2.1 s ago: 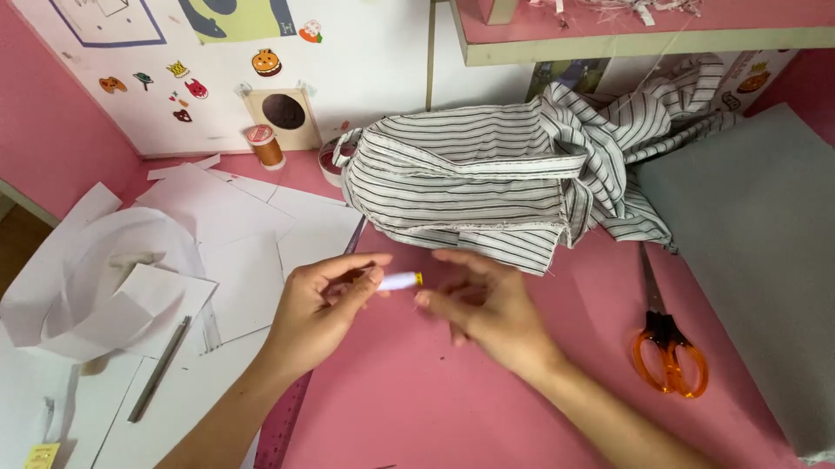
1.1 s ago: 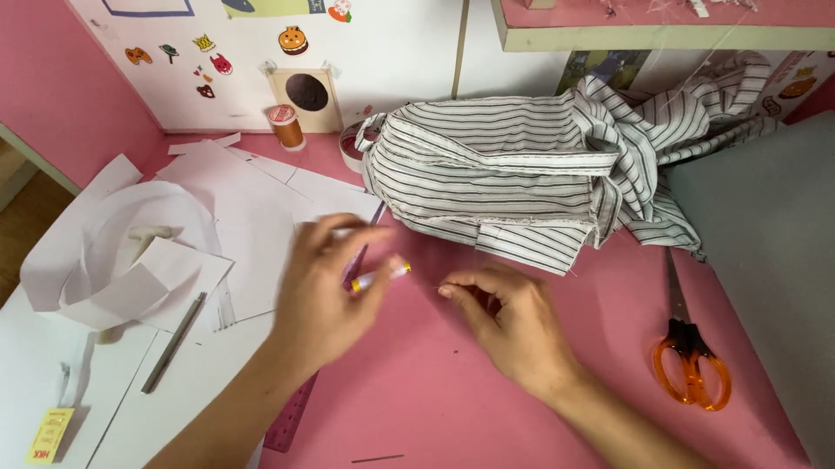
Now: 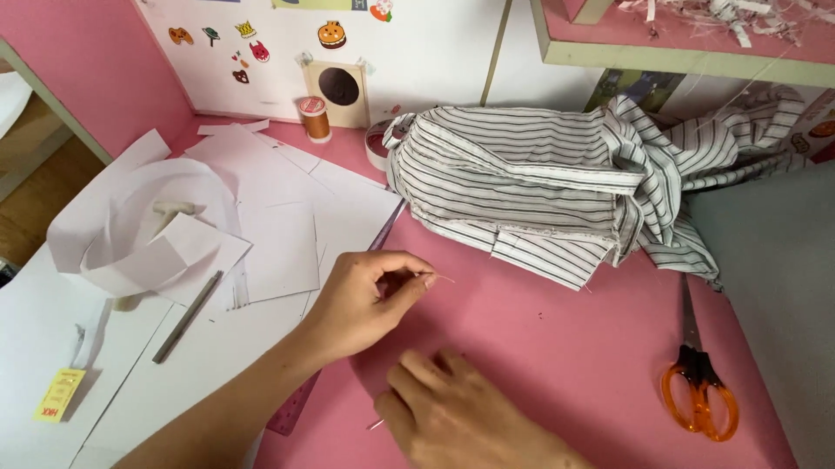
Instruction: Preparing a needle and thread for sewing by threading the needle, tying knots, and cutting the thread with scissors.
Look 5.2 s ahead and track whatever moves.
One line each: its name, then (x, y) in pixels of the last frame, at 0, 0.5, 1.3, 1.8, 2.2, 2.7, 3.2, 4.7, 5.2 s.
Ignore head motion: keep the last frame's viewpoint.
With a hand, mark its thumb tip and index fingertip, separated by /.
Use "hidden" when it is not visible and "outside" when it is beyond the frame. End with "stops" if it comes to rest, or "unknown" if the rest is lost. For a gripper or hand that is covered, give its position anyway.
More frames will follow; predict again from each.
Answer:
sewing needle: (377, 423) (409, 360) (452, 273) (446, 285) (441, 289) (442, 288) (460, 270) (466, 277) (466, 278)
strand of white thread: (444, 276) (429, 263) hidden hidden hidden hidden hidden hidden hidden
left hand: (431, 280)/(438, 283) (423, 266)/(429, 265) (439, 276)/(447, 267) (438, 277)/(447, 273) (435, 280)/(445, 275) (435, 280)/(444, 281) (434, 275)/(451, 285) (439, 283)/(453, 281) (440, 282)/(454, 279)
right hand: (396, 403)/(406, 407) (443, 369)/(446, 363) (453, 292)/(436, 286) (446, 300)/(435, 291) (448, 305)/(441, 294) (445, 304)/(433, 297) (463, 291)/(452, 281) (469, 284)/(468, 287) (471, 285)/(468, 285)

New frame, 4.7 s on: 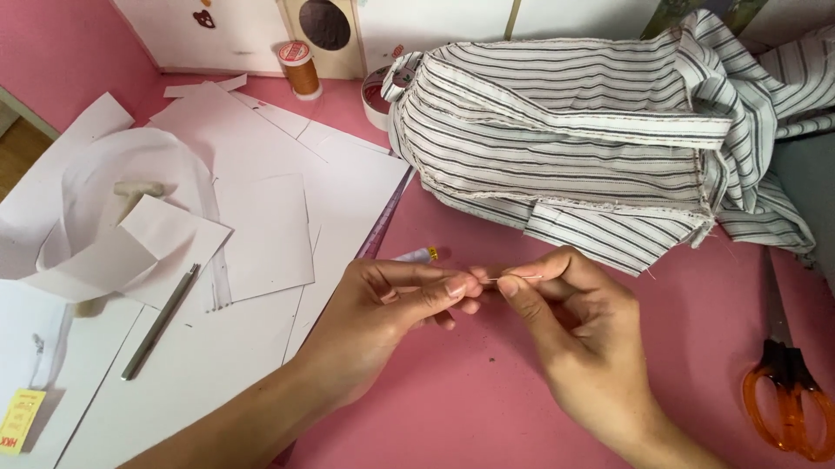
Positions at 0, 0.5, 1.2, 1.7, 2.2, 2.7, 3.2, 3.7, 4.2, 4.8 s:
left hand: (465, 286)/(483, 281) (466, 285)/(483, 278) (460, 282)/(478, 277) (456, 279)/(473, 277) (453, 276)/(472, 277) (453, 274)/(473, 279) (443, 270)/(470, 280) stops
right hand: (505, 285)/(504, 290) (508, 286)/(505, 287) (505, 287)/(497, 292) (503, 292)/(499, 300) (502, 299)/(495, 302) (503, 296)/(495, 295) (517, 285)/(518, 283) (507, 289)/(507, 276) (507, 288)/(506, 277) (510, 281)/(513, 272)

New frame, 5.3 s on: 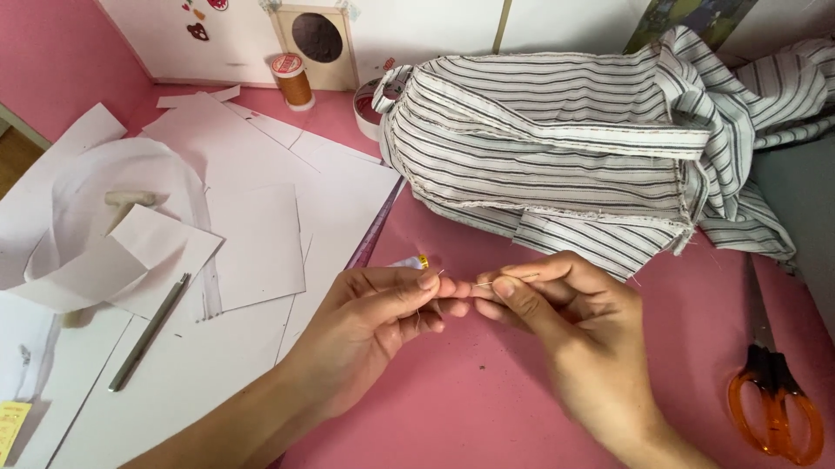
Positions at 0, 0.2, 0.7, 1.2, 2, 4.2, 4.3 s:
left hand: (436, 281)/(463, 288) (438, 283)/(465, 289) (436, 282)/(463, 287) (436, 281)/(467, 288) (433, 275)/(458, 281) (447, 313)/(460, 298) (452, 319)/(465, 304)
right hand: (503, 289)/(504, 283) (502, 289)/(500, 282) (496, 291)/(498, 284) (497, 295)/(495, 285) (500, 292)/(494, 288) outside outside

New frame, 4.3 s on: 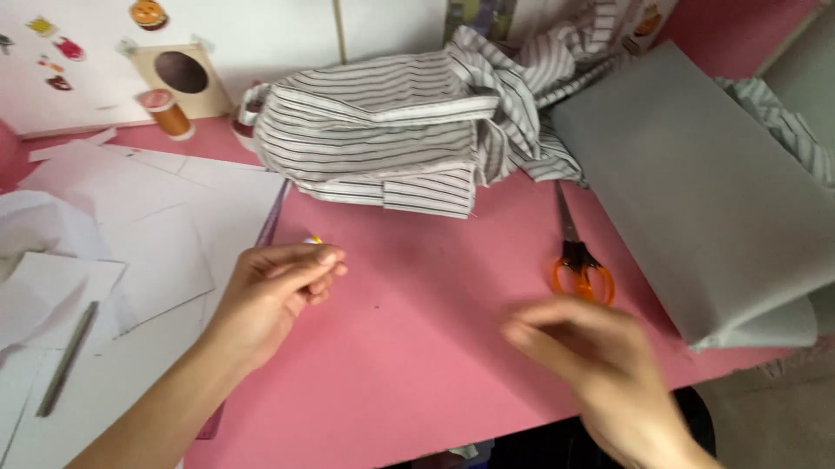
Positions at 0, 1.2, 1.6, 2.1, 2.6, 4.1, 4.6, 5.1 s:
left hand: (330, 264)/(339, 252) (335, 246)/(346, 246) (335, 246)/(346, 248) (334, 247)/(347, 252) (332, 248)/(345, 253) (334, 251)/(344, 255) stops
right hand: (516, 335)/(511, 332) (352, 265)/(347, 260) (352, 270)/(347, 263) (351, 269)/(345, 266) (353, 270)/(347, 265) (352, 273)/(348, 266) (351, 274)/(345, 267) (344, 279)/(345, 284)

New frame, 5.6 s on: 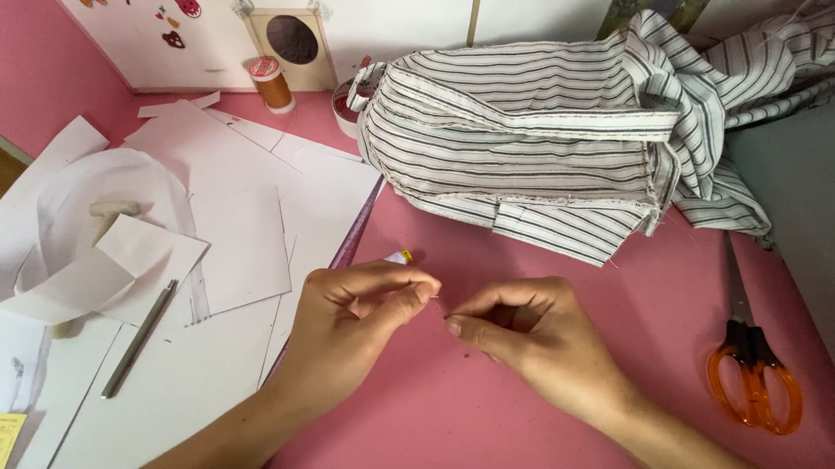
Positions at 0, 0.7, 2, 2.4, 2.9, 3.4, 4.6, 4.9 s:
sewing needle: (445, 313) (456, 287) (447, 306) stops
left hand: (429, 290)/(439, 284) (430, 288)/(444, 269) (431, 298)/(433, 266) (434, 299)/(435, 272) (435, 304)/(436, 274) (434, 298)/(436, 274) (430, 297)/(440, 286) (436, 295)/(448, 294)
right hand: (449, 327)/(448, 330) (457, 307)/(448, 300) (445, 329)/(441, 331) (445, 330)/(442, 338) stops

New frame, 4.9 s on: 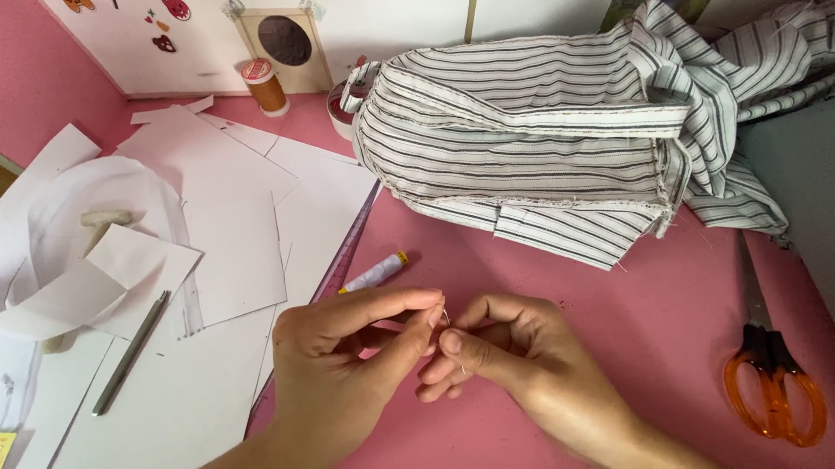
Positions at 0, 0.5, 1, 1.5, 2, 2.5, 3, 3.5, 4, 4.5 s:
sewing needle: (449, 323) (460, 301) (460, 299) (469, 296) (465, 305) (455, 321) stops
strand of white thread: (444, 309) (445, 305) (450, 314) (455, 324) (449, 309) (446, 314) stops
left hand: (431, 310)/(443, 309) (430, 309)/(438, 297) (429, 320)/(462, 314) (433, 319)/(444, 324) (429, 310)/(439, 311) (420, 325)/(429, 328) (422, 327)/(429, 326) stops
right hand: (444, 342)/(439, 354) (456, 323)/(440, 327) (462, 325)/(440, 332) (465, 312)/(448, 333) (456, 328)/(442, 333) (444, 344)/(428, 350) (440, 347)/(428, 352) stops

